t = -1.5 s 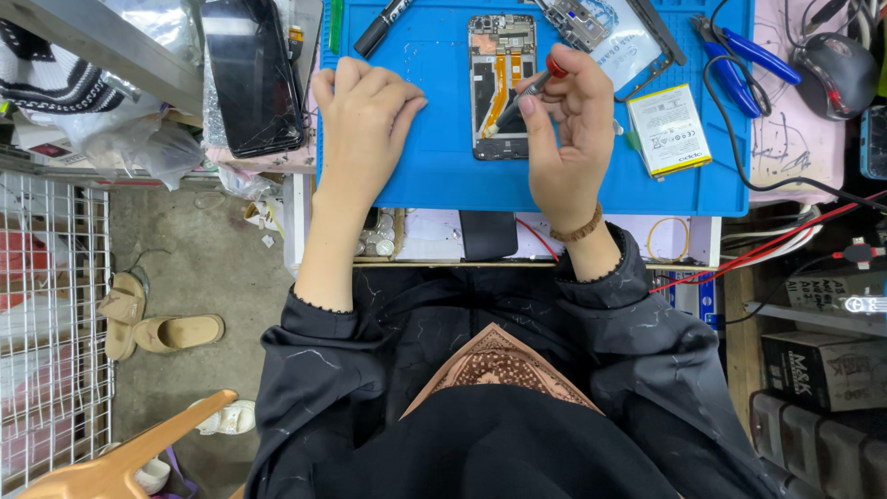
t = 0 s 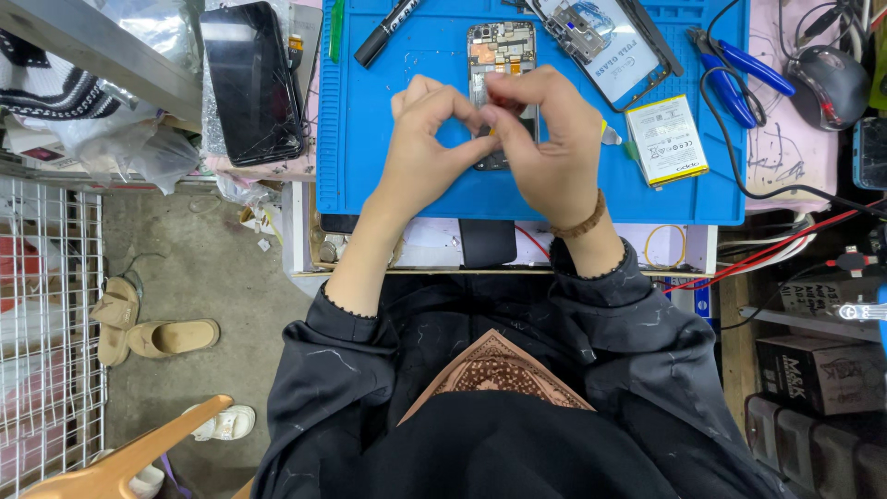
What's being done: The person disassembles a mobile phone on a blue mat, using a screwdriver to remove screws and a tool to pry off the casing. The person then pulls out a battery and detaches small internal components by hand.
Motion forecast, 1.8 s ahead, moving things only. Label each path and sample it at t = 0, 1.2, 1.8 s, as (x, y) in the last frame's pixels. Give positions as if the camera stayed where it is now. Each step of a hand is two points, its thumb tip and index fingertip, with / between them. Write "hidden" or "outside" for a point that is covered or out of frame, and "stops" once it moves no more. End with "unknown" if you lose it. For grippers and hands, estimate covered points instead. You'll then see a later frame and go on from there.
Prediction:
small screwdriver with red cap: (495, 109) (487, 111) (531, 91)
left hand: (496, 139)/(476, 130) (492, 142)/(477, 126) (476, 151)/(471, 142)
right hand: (491, 111)/(494, 83) (479, 126)/(484, 86) (525, 105)/(564, 58)

